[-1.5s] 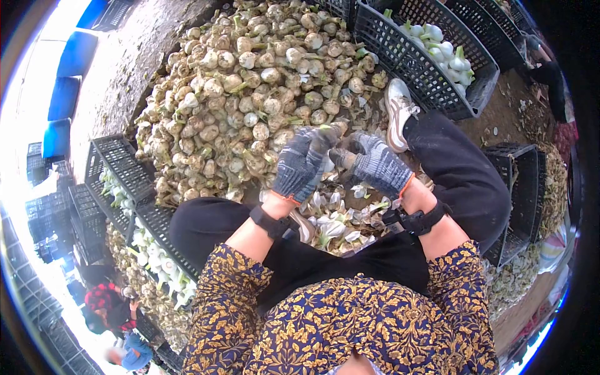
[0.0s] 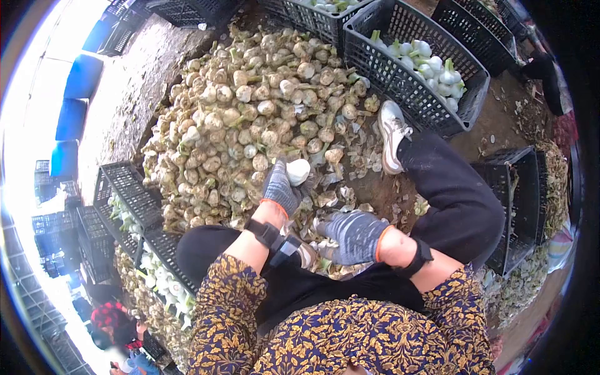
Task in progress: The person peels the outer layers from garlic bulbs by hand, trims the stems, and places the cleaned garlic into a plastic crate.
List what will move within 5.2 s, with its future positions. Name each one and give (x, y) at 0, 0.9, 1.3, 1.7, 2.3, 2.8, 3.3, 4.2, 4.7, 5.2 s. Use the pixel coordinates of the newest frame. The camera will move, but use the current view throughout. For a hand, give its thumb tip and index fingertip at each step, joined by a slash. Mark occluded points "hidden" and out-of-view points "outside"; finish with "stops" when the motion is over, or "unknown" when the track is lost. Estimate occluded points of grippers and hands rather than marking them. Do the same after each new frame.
garlic bulb: hidden hidden hidden (300, 147) (317, 165) (321, 168) (321, 170) (318, 171) (326, 168) (300, 166)
left hand: (280, 156)/(297, 158) (284, 138)/(274, 123) (281, 143)/(271, 127) (288, 135)/(283, 131) (304, 168)/(303, 153) (314, 170)/(309, 157) (309, 169)/(309, 160) (306, 161)/(320, 162) (310, 162)/(326, 158) (290, 154)/(305, 152)
right hand: (327, 252)/(330, 236) (329, 246)/(326, 228) (333, 236)/(333, 224) (321, 189)/(328, 174) (334, 178)/(325, 167) (335, 181)/(330, 171) (338, 187)/(330, 177) (339, 176)/(342, 160) (347, 172)/(340, 166) (357, 167)/(351, 158)

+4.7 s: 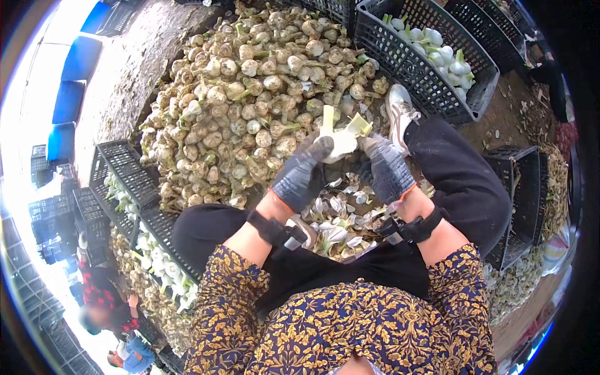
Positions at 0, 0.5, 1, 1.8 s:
garlic bulb: (338, 143) (311, 139) (303, 149) (324, 161)
left hand: (325, 134)/(339, 133) (301, 127)/(316, 126) (280, 125)/(298, 130) (316, 139)/(327, 138)
right hand: (358, 150)/(351, 143) (368, 145)/(362, 136) (346, 183)/(347, 167) (339, 165)/(338, 158)

